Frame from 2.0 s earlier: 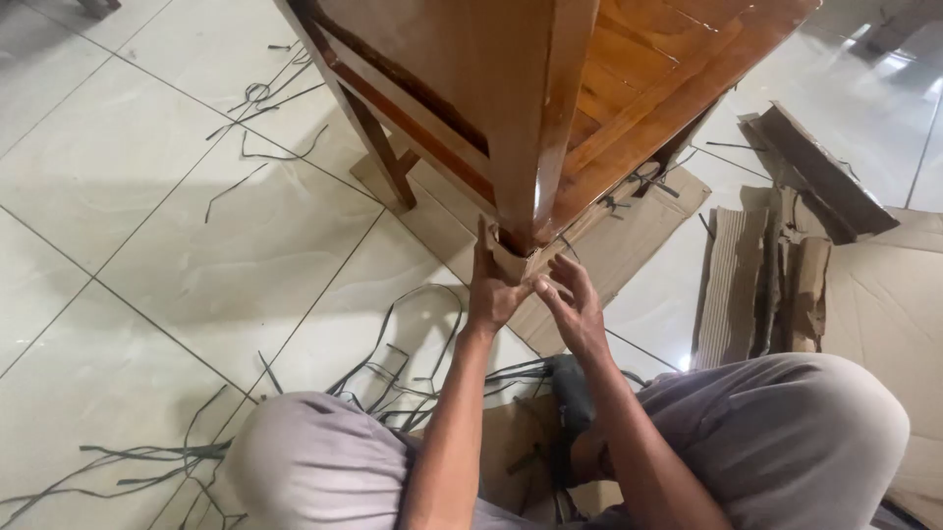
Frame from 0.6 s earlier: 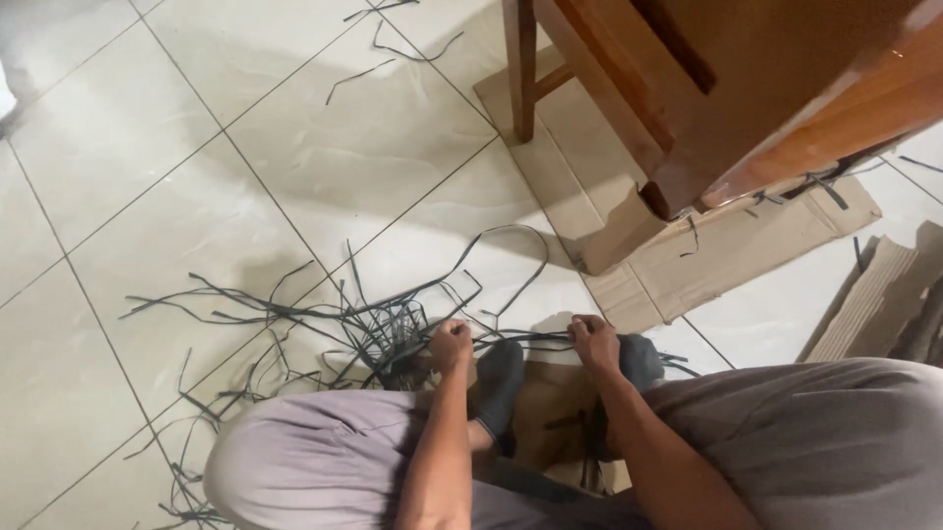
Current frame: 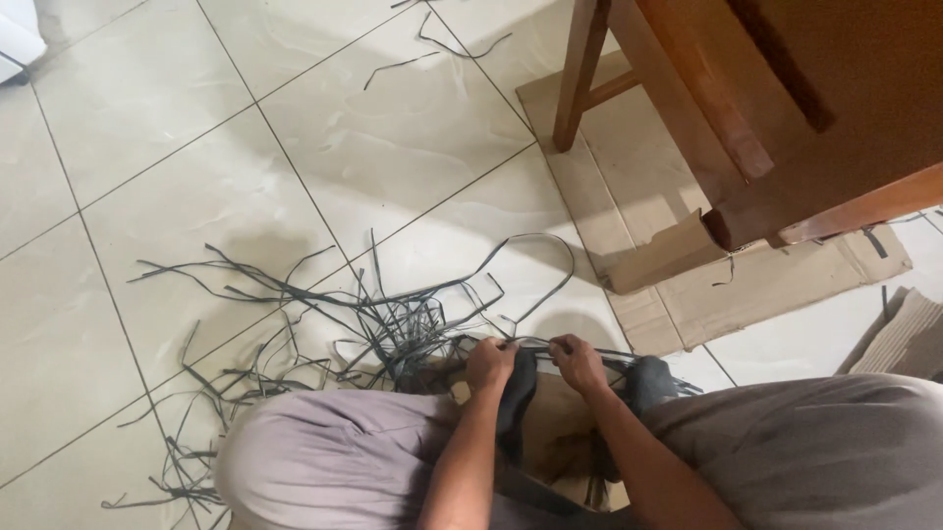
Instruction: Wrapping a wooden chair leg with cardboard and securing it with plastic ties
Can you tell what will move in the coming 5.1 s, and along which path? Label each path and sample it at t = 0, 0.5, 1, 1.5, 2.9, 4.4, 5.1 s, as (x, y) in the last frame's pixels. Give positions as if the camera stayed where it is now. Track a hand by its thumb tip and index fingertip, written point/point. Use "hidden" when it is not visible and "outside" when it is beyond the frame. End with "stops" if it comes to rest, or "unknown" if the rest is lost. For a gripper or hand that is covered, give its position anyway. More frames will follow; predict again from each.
brown cardboard sleeve: (663, 255) (663, 255) (663, 255) (663, 255) (663, 255) (672, 282) (669, 290)
black plastic tie: hidden (524, 327) (516, 341) (521, 315) (630, 289) (665, 285) (625, 261)
left hand: (514, 343)/(508, 343) (534, 347)/(535, 345) (510, 343)/(508, 343) (527, 312)/(534, 314) (646, 307)/(647, 314) (663, 236)/(682, 248) (656, 252)/(669, 246)
right hand: (552, 347)/(552, 342) (538, 328)/(531, 330) (529, 347)/(526, 346) (567, 329)/(567, 344) (656, 322)/(646, 309) (667, 294)/(687, 284) (662, 302)/(674, 284)

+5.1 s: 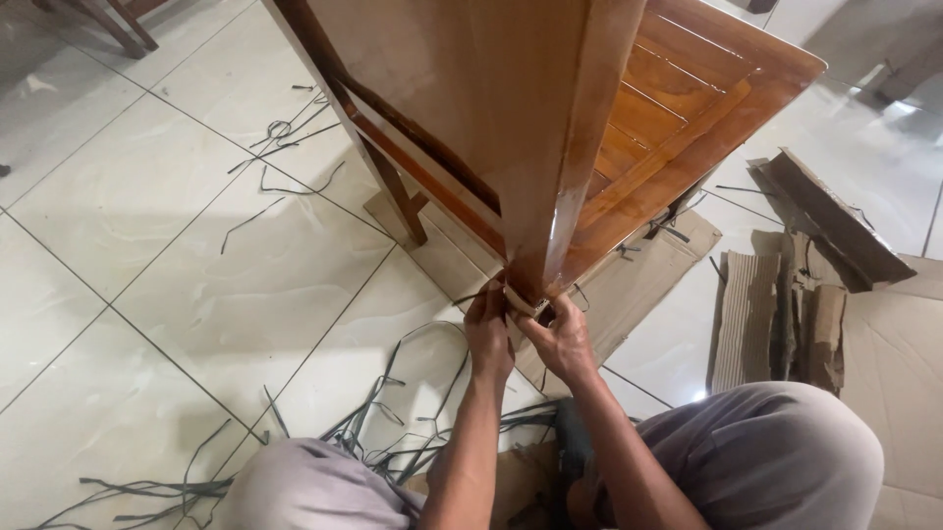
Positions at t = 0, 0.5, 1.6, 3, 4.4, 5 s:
black plastic tie: (479, 297) (512, 314) (542, 324) (536, 320) (524, 321) (525, 325)
left hand: (498, 281)/(509, 272) (501, 316)/(508, 310) (534, 344)/(541, 341) (531, 341)/(530, 328) (523, 322)/(527, 331) (524, 341)/(525, 347)
right hand: (520, 320)/(524, 301) (518, 320)/(530, 311) (542, 351)/(541, 341) (539, 342)/(544, 350) (531, 336)/(536, 323) (528, 342)/(521, 328)

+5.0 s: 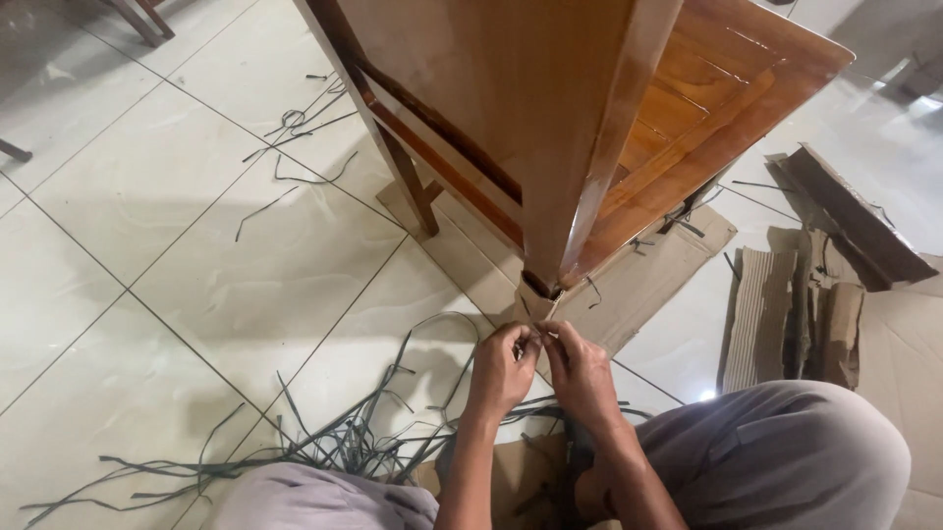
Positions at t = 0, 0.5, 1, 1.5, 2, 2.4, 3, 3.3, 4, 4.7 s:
left hand: (538, 339)/(539, 346) (534, 323)/(539, 327) (536, 324)/(542, 325) (541, 339)/(537, 320) (521, 320)/(521, 325) (493, 308)/(501, 317) (480, 274)/(495, 304) (480, 267)/(490, 291) (496, 308)/(508, 326) (515, 316)/(533, 329)
right hand: (542, 341)/(536, 327) (543, 337)/(545, 337) (544, 330)/(545, 337) (544, 337)/(544, 342) (561, 324)/(565, 323) (563, 324)/(565, 329) (565, 331)/(554, 325) (568, 331)/(558, 320) (543, 330)/(533, 316) (532, 323)/(534, 325)

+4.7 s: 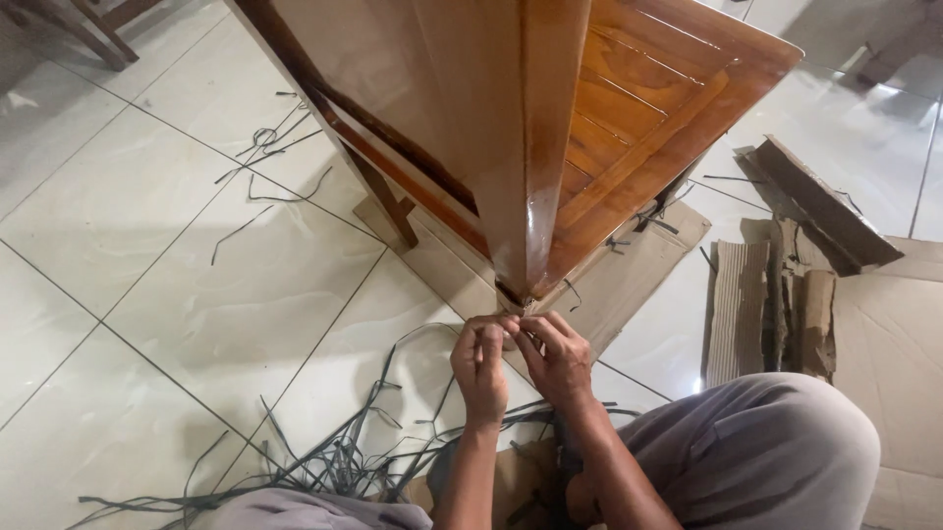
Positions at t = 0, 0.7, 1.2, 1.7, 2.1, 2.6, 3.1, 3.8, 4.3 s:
left hand: (494, 322)/(512, 334) (513, 326)/(521, 321) (517, 321)/(518, 318) (517, 319)/(518, 318) (513, 318)/(517, 318) (510, 318)/(516, 315) (517, 323)/(517, 323) (497, 303)/(502, 305) (500, 302)/(503, 300)
right hand: (512, 328)/(515, 330) (520, 325)/(521, 333) (524, 322)/(529, 319) (525, 323)/(530, 321) (524, 328)/(521, 320) (521, 332)/(516, 327) (527, 333)/(524, 325) (545, 333)/(544, 329) (536, 346)/(529, 333)

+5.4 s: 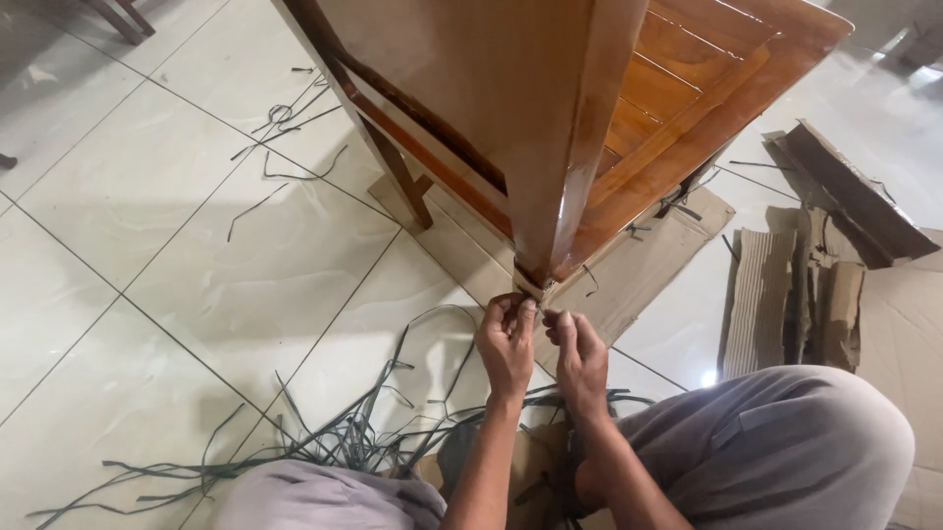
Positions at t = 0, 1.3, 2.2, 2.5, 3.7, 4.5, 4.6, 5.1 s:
black plastic tie: (539, 305) (540, 306) (543, 308) (539, 311) (533, 283) stops
thin dark plastic tie: hidden hidden hidden hidden (402, 379) (402, 379) (402, 379) (360, 381)
left hand: (530, 304)/(524, 305) (524, 302)/(523, 298) (520, 295)/(521, 296) (518, 292)/(521, 295) (514, 336)/(510, 325) (457, 367)/(449, 355) (441, 368)/(425, 356) (419, 374)/(399, 367)
right hand: (565, 313)/(545, 313) (555, 315)/(551, 318) (567, 323)/(560, 331) (562, 326)/(556, 333) (569, 338)/(577, 336) (510, 370)/(513, 369) stops

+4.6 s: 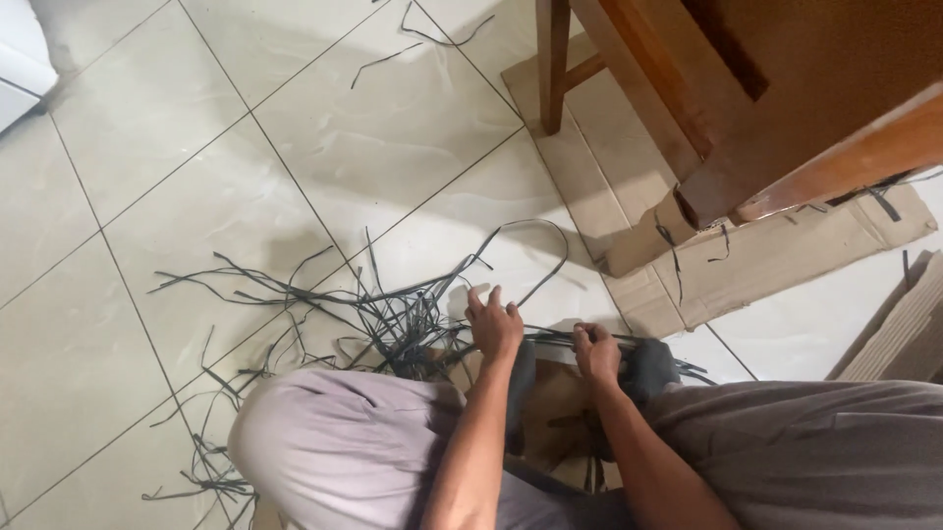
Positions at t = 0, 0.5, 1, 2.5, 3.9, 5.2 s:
thin dark plastic tie: (466, 291) (460, 299) (586, 305) (592, 300) (634, 309) (640, 299)
left hand: (512, 306)/(498, 290) (486, 304)/(468, 291) (588, 321)/(594, 320) (576, 289)/(575, 287) (704, 274)/(686, 299) (673, 263)/(675, 249)
right hand: (576, 330)/(577, 331) (585, 330)/(584, 328) (609, 276)/(585, 276) (609, 312)/(614, 322) (672, 301)/(669, 295) (695, 301)/(697, 283)

